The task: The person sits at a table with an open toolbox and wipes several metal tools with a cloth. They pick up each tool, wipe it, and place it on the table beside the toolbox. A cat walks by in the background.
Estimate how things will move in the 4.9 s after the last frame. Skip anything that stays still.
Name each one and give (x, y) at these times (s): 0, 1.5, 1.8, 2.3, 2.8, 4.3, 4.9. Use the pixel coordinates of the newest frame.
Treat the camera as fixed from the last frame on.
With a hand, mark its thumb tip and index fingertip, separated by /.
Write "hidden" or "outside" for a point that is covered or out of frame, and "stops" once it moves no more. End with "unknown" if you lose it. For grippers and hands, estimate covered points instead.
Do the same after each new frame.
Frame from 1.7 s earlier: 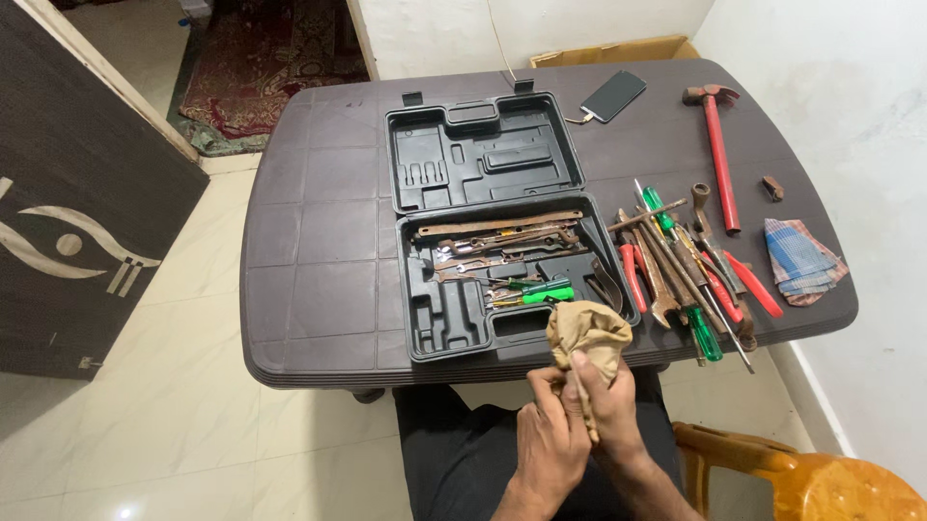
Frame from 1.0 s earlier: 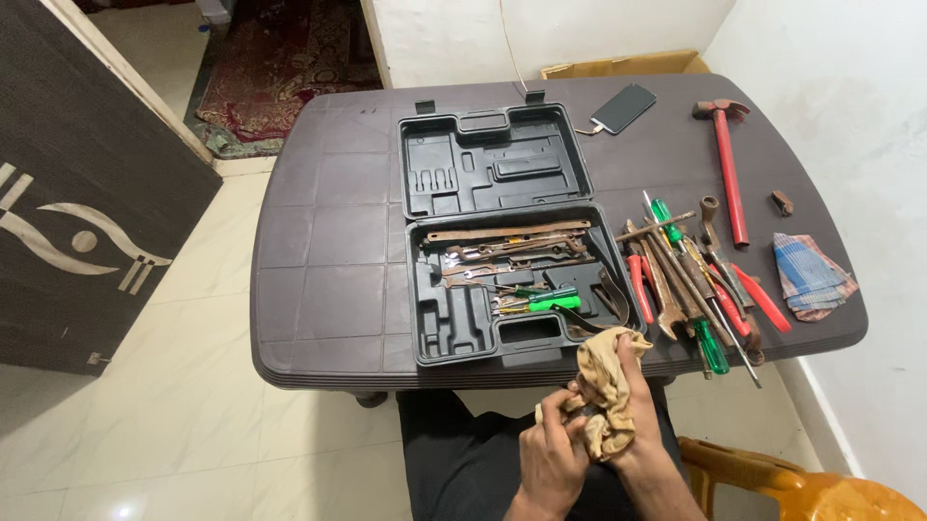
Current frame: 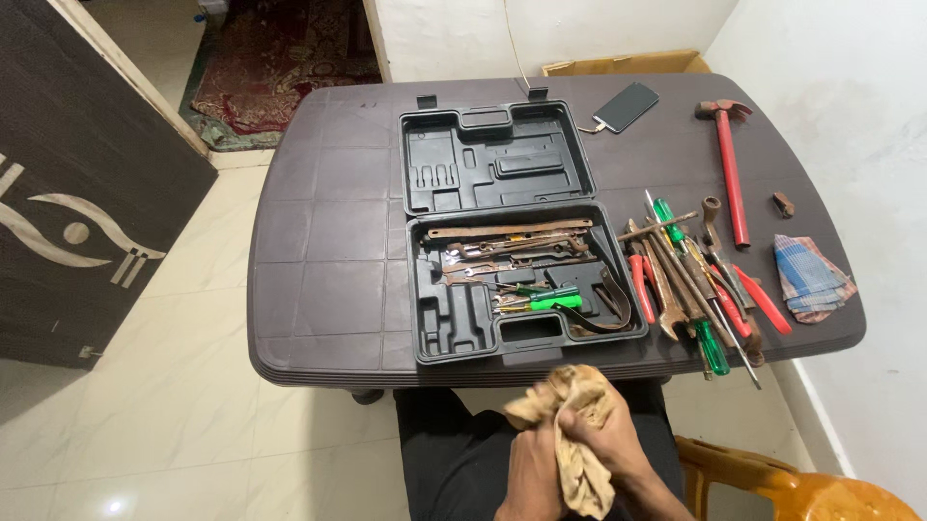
beige wiping cloth: (575, 430) (644, 365) (555, 413) (569, 420) (594, 421) (582, 352) (596, 381)
short dark metal socket tool: hidden (525, 385) (535, 360) hidden hidden (573, 391) (569, 421)
left hand: (586, 440)/(570, 433) (546, 394)/(553, 387) (510, 402)/(570, 386) (551, 379)/(536, 399) (545, 368)/(560, 399) (558, 395)/(582, 429) (574, 429)/(569, 425)
right hand: (563, 410)/(569, 383) (697, 351)/(656, 330) (542, 423)/(561, 357) (560, 430)/(559, 388) (588, 418)/(591, 389) (618, 377)/(591, 349) (580, 380)/(589, 371)

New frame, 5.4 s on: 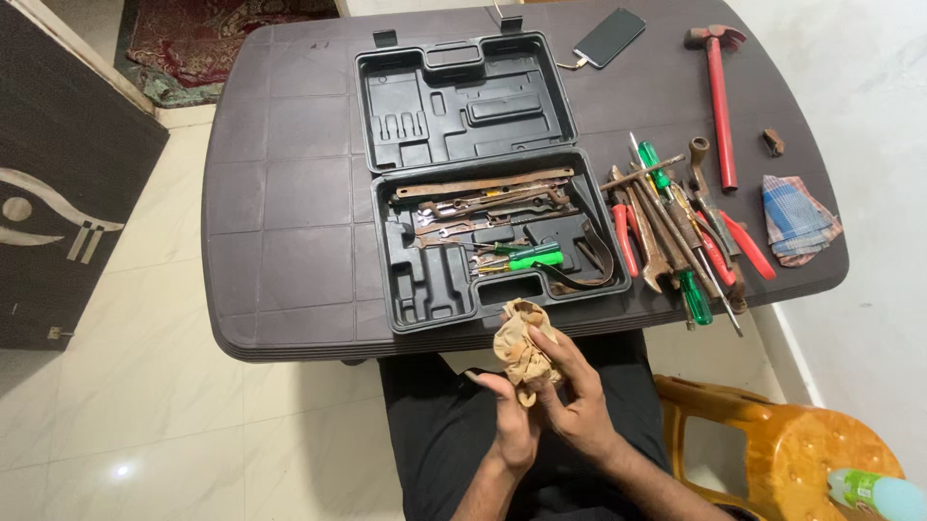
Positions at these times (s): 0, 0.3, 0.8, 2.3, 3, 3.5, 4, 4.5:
beige wiping cloth: (524, 349) (532, 354) (557, 343) (593, 371) (530, 343) (536, 427) (545, 407) (556, 413)
short dark metal socket tool: (532, 364) (520, 354) (499, 337) hidden (530, 366) (549, 397) (746, 231) (719, 222)
left hand: (481, 378)/(536, 339) (509, 414)/(500, 330) (495, 341)/(508, 310) (585, 403)/(574, 438) (516, 372)/(533, 352) (523, 369)/(525, 405) (526, 368)/(530, 411) (549, 379)/(540, 419)
right hand: (530, 378)/(531, 329) (522, 379)/(542, 338) (576, 342)/(554, 319) (633, 361)/(589, 385) (538, 372)/(533, 330) (575, 407)/(549, 376) (757, 254)/(770, 238) (726, 240)/(740, 231)

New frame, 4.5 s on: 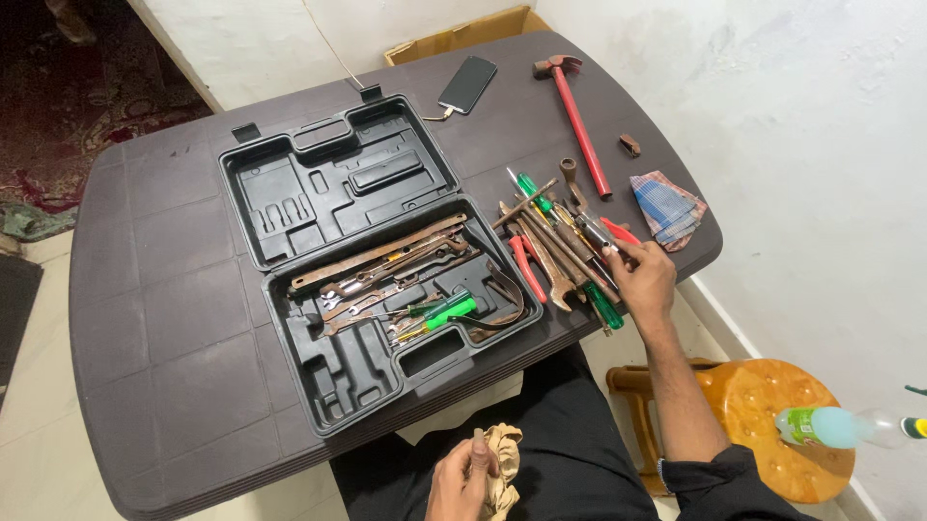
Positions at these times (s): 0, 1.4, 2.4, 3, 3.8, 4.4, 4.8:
beige wiping cloth: (500, 466) (488, 458) (493, 414) (497, 400) (507, 368) (469, 395) (498, 376)
long rusty ring spanner: (395, 269) (395, 269) (395, 269) (390, 266) (438, 323) (465, 343) (501, 362)
left hand: (483, 434)/(488, 476) (479, 437)/(483, 449) (351, 292)/(353, 280) (350, 292)/(353, 282) (407, 381)/(426, 380) (451, 430)/(474, 436) (512, 454)/(515, 458)
right hand: (608, 252)/(617, 240) (612, 269)/(628, 247) (525, 442)/(479, 385) (509, 424)/(483, 370) (511, 393)/(507, 343) (491, 421)/(468, 389) (506, 375)/(493, 367)

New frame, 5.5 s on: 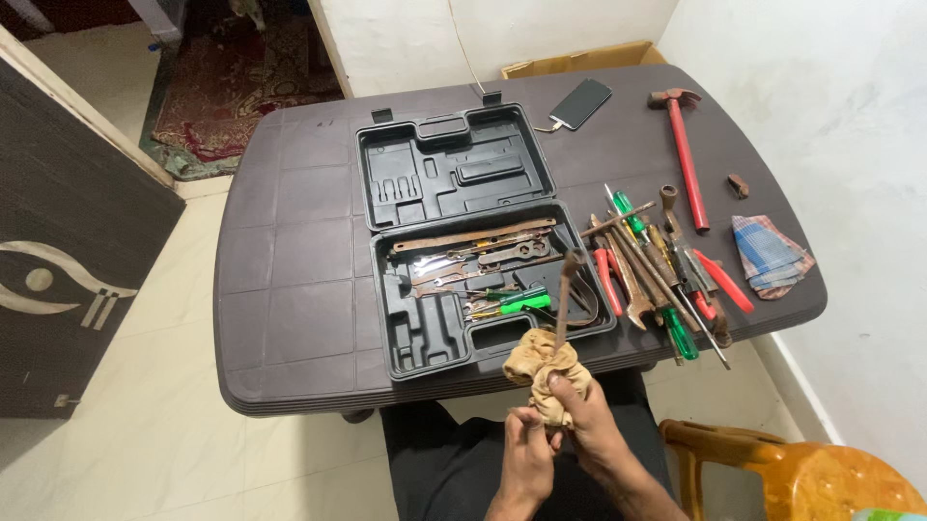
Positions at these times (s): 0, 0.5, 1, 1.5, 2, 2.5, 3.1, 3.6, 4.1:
beige wiping cloth: (547, 372) (580, 330) (581, 327) (578, 326) (594, 328) (598, 341) (586, 343) (591, 355) (626, 323)
long rusty ring spanner: (561, 336) (573, 383) (575, 391) (555, 390) (570, 398) (562, 402) (541, 393) (526, 404) (538, 396)
left hand: (535, 402)/(556, 435) (541, 434)/(546, 478) (552, 458)/(552, 494) (531, 453)/(533, 497) (531, 460)/(524, 514) (549, 460)/(531, 489) (503, 441)/(505, 440) (493, 446)/(482, 449) (509, 443)/(500, 445)
right hand: (553, 377)/(539, 376) (581, 330)/(571, 331) (588, 325)/(576, 325) (579, 329)/(575, 323) (588, 328)/(582, 303) (592, 321)/(580, 326) (600, 331)/(583, 328) (582, 338)/(577, 347) (611, 343)/(637, 303)

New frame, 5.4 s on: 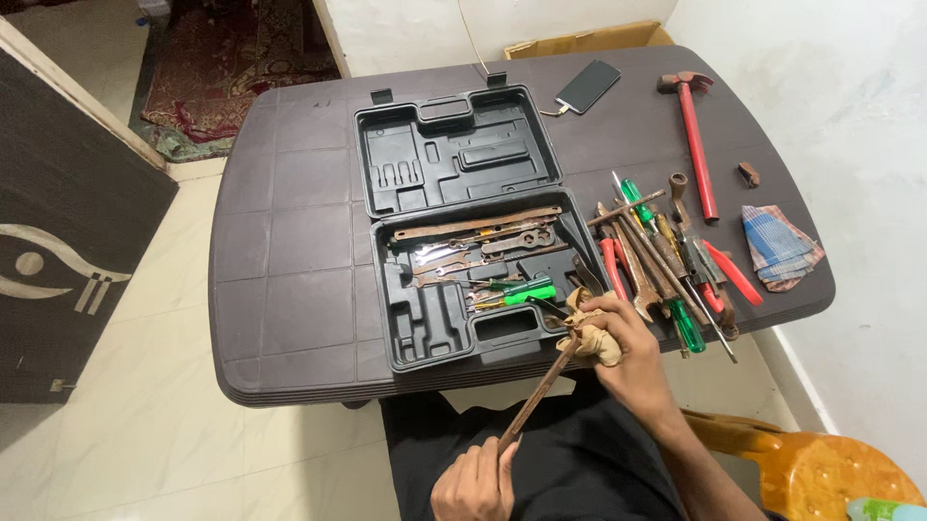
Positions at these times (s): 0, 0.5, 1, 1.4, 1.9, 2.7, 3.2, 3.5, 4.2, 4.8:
beige wiping cloth: (591, 330) (587, 320) (586, 322) (583, 325) (606, 324) (574, 337) (605, 336) (566, 364) (543, 402) (576, 378)
long rusty ring spanner: (537, 392) (529, 382) (531, 385) (525, 390) (525, 387) (517, 397) (524, 393) (529, 351) (526, 406) (472, 379)
left hand: (513, 444)/(490, 442) (503, 431)/(484, 428) (503, 432)/(484, 429) (493, 440)/(479, 439) (495, 433)/(483, 434) (478, 439)/(455, 434) (491, 434)/(482, 436) (515, 408)/(528, 419) (489, 328)/(520, 335) (354, 369)/(401, 372)
right hand: (584, 349)/(582, 329) (571, 345)/(578, 322) (583, 341)/(581, 327) (572, 351)/(581, 344) (596, 335)/(596, 310) (569, 348)/(565, 344) (606, 337)/(599, 321) (574, 352)/(558, 345) (515, 402)/(525, 403) (547, 418)/(559, 390)

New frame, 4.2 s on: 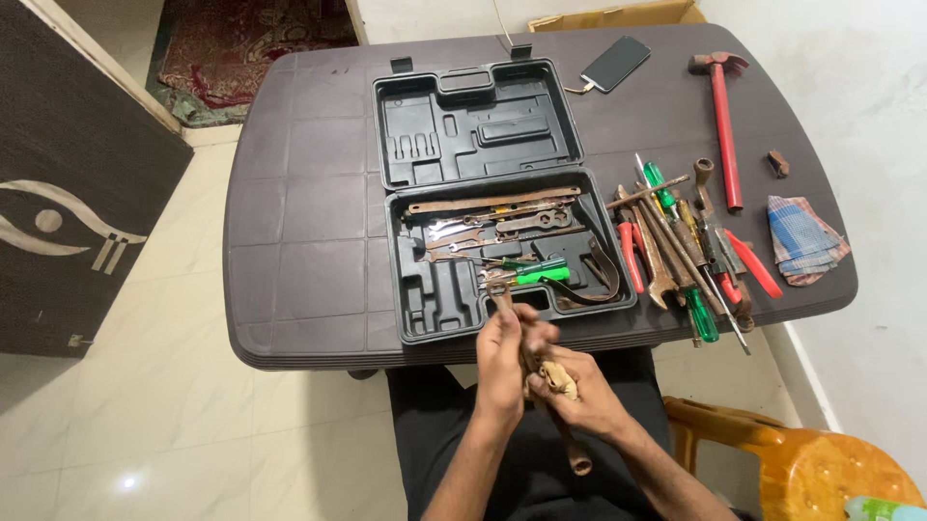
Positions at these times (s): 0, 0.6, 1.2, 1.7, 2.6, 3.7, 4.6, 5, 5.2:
beige wiping cloth: (555, 381) (590, 359) (584, 387) (589, 393) (620, 333) (603, 341) (603, 332) (582, 420) (583, 404)
long rusty ring spanner: (539, 384) (486, 354) (493, 351) (497, 361) (512, 357) (503, 344) (517, 345) (522, 317) (524, 327)
left hand: (505, 305)/(536, 313) (369, 339)/(415, 345) (388, 335)/(434, 335) (385, 351)/(434, 354) (405, 395)/(454, 376) (381, 382)/(437, 362) (405, 356)/(451, 351) (542, 333)/(566, 336) (544, 336)/(563, 346)
right hand: (527, 380)/(536, 381) (559, 397)/(572, 369) (601, 358)/(575, 360) (618, 346)/(568, 360) (586, 345)/(603, 335) (580, 367)/(584, 347) (588, 352)/(591, 331) (568, 372)/(557, 384) (568, 384)/(566, 377)

